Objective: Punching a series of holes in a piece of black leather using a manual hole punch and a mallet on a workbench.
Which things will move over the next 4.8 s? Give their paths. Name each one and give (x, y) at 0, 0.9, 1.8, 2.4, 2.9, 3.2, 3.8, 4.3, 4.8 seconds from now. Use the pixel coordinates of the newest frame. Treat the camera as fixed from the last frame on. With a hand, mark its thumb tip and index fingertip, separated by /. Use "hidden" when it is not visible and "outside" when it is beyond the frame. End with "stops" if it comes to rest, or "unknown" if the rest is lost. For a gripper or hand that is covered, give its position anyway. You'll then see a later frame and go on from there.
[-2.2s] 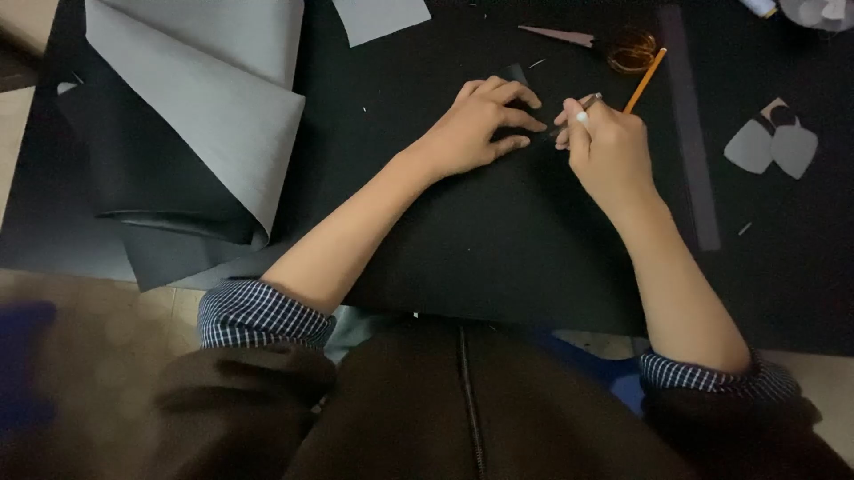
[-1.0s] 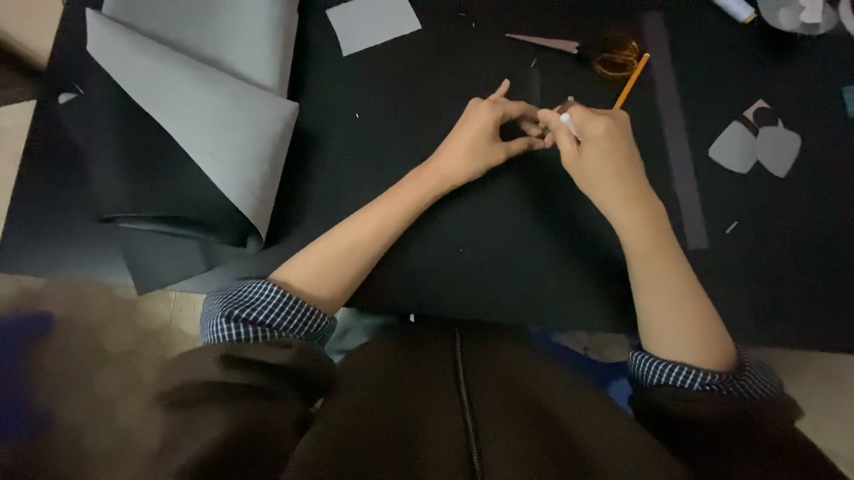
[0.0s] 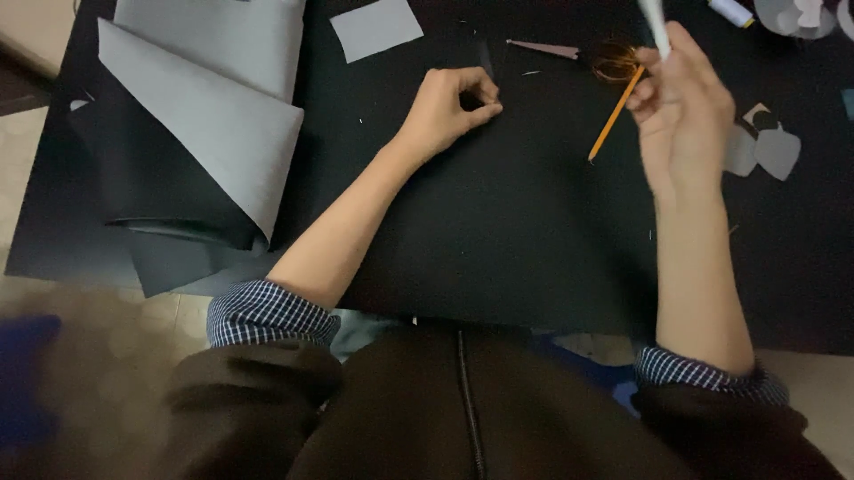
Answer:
white mallet: (655, 24) (552, 60) (550, 66) (561, 59) (573, 49) (576, 47) (538, 128) (577, 109) (529, 149)
metal hole punch: (510, 87) (508, 83) (510, 83) (511, 85) (511, 85) (512, 86) (548, 128) stops
small black leather strip: (488, 77) (488, 80) (489, 79) (490, 78) (488, 79) (488, 78) (510, 104) (522, 129) (518, 122)
left hand: (501, 108)/(496, 103) (501, 113)/(497, 106) (502, 114)/(498, 106) (502, 115)/(499, 106) (502, 115)/(498, 108) (502, 114)/(500, 108) (532, 159)/(525, 147) (511, 141)/(530, 112) (510, 140)/(528, 118)
right hand: (673, 60)/(670, 26) (581, 113)/(565, 103) (582, 115)/(574, 105) (589, 111)/(581, 99) (598, 102)/(592, 89) (604, 100)/(589, 82) (545, 116)/(547, 127) (563, 113)/(552, 125) (535, 130)/(546, 144)

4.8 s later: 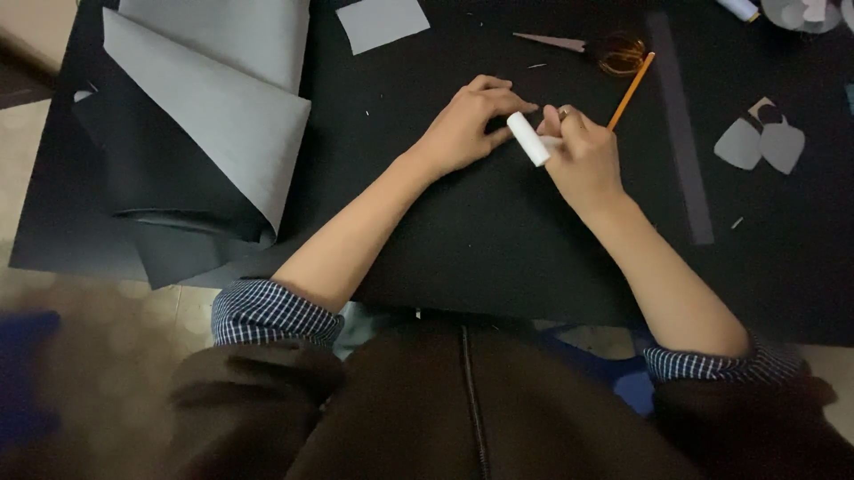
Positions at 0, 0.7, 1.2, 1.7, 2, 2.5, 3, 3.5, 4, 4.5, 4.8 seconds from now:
white mallet: (536, 140) (570, 108) (518, 152) (539, 134) (554, 121) (634, 78) (684, 80) (689, 78) (662, 71) (544, 78) (544, 94)
metal hole punch: (559, 120) (560, 117) (560, 118) (559, 118) (563, 117) (581, 110) (615, 96) (617, 93) (586, 97) (513, 117) (513, 122)
small black leather strip: (526, 113) (528, 119) (525, 121) (520, 105) (520, 110) (520, 110) (522, 114) (532, 118) (511, 129) (508, 137) (509, 139)
left hand: (517, 131)/(536, 109) (518, 133)/(535, 105) (516, 134)/(535, 110) (519, 131)/(537, 87) (492, 137)/(497, 90) (489, 137)/(497, 107) (493, 118)/(506, 93) (503, 131)/(527, 108) (505, 145)/(503, 112) (504, 128)/(513, 114) (499, 139)/(516, 112)
right hand: (542, 121)/(553, 136) (560, 112)/(550, 121) (531, 135)/(535, 132) (548, 119)/(552, 126) (553, 113)/(554, 108) (600, 77)/(566, 119) (640, 74)/(608, 92) (644, 69)/(610, 89) (609, 68)/(580, 94) (512, 85)/(509, 109) (514, 95)/(510, 117)

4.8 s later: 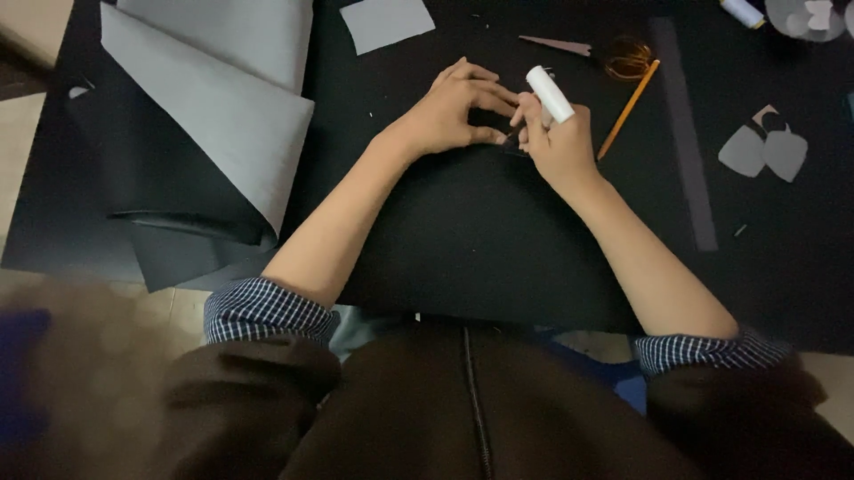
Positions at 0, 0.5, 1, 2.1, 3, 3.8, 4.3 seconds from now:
white mallet: (550, 100) (541, 108) (526, 128) (622, 18) (556, 58) (564, 45) (553, 61)
metal hole punch: (518, 128) (525, 114) (533, 104) (496, 71) stops
small black leather strip: (512, 144) (512, 144) (505, 138) (519, 99) (520, 103) stops
left hand: (503, 144)/(521, 117) (505, 143)/(519, 119) (495, 121)/(521, 97) (492, 110)/(489, 99) stops
right hand: (520, 101)/(515, 123) (513, 104)/(513, 127) (514, 141)/(513, 135) (605, 84)/(600, 37) (571, 102)/(573, 109) (599, 90)/(578, 115) (592, 95)/(572, 124)

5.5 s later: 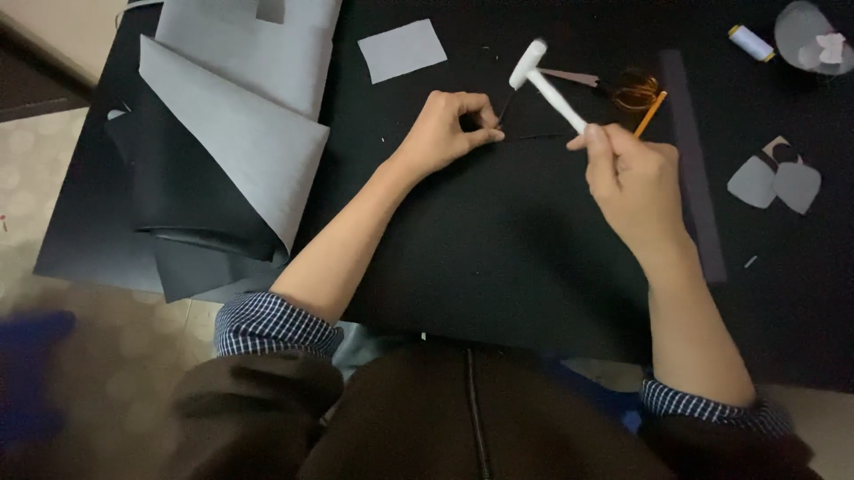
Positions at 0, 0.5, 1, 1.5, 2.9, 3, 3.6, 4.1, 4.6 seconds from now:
white mallet: (554, 97) (551, 98) (604, 66) (546, 147) (566, 145) (542, 164) (550, 148) (532, 171) (552, 143)
metal hole punch: (507, 107) (505, 108) (514, 116) (536, 164) (546, 163) (548, 160) (561, 144) (548, 153) (554, 147)
small black leather strip: (524, 132) (525, 133) (529, 140) hidden (534, 172) stops
left hand: (504, 136)/(498, 133) (502, 137)/(497, 131) (507, 145)/(502, 137) (535, 182)/(529, 170) (519, 170)/(542, 151) stops
right hand: (592, 128)/(571, 149) (593, 132)/(571, 150) (614, 116)/(603, 100) (531, 149)/(549, 168) (552, 163)/(537, 159) (544, 170)/(544, 157) (552, 148)/(550, 166) (540, 171)/(543, 165) (553, 151)/(558, 163)

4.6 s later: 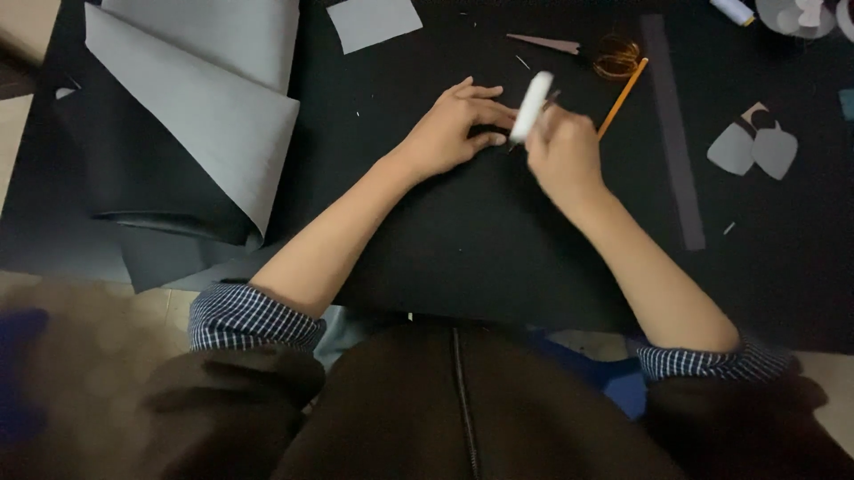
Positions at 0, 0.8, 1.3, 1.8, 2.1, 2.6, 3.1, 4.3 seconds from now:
white mallet: (535, 112) (602, 74) (590, 79) (584, 78) (571, 89) (544, 100) stops
left hand: (503, 142)/(525, 126) (504, 140)/(520, 123) (503, 140)/(520, 122) (503, 139)/(519, 122) (503, 140)/(519, 122) (500, 124)/(513, 113) (504, 121)/(511, 103) (499, 141)/(511, 107)
right hand: (536, 120)/(541, 133) (569, 80)/(542, 118) (560, 84)/(538, 116) (554, 85)/(535, 117) (545, 92)/(532, 121) (533, 113)/(525, 130) (527, 115)/(520, 113) (535, 113)/(525, 119)

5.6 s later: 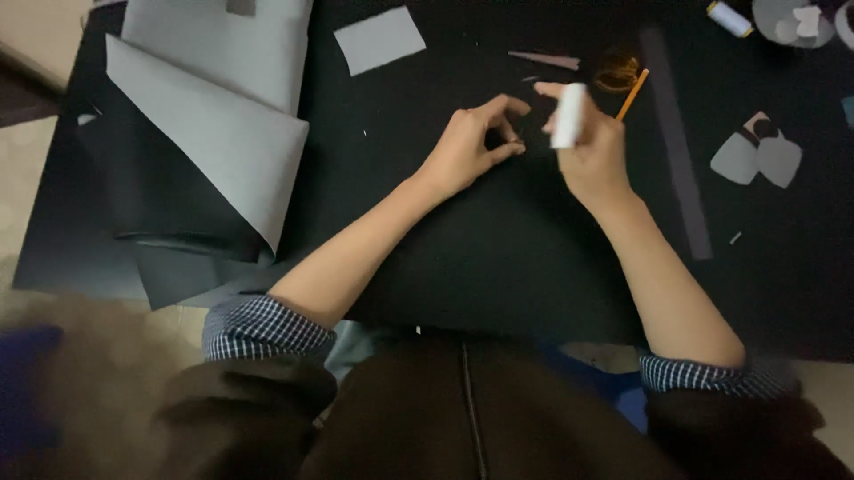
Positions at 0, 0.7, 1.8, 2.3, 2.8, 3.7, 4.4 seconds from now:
white mallet: (571, 119) (552, 59) (539, 76) (524, 78) (543, 60) (530, 72) (549, 71)
metal hole punch: (522, 117) (490, 80) stops
small black leather strip: (530, 147) (509, 110) (503, 101) stops
left hand: (523, 151)/(531, 118) (494, 121)/(488, 102) (484, 112)/(477, 96) (483, 112)/(477, 98) stops
right hand: (543, 111)/(547, 112) (559, 111)/(553, 82) (563, 117)/(557, 118) (553, 122)/(549, 125) (577, 111)/(545, 123) (545, 125)/(537, 136) (564, 118)/(548, 128)

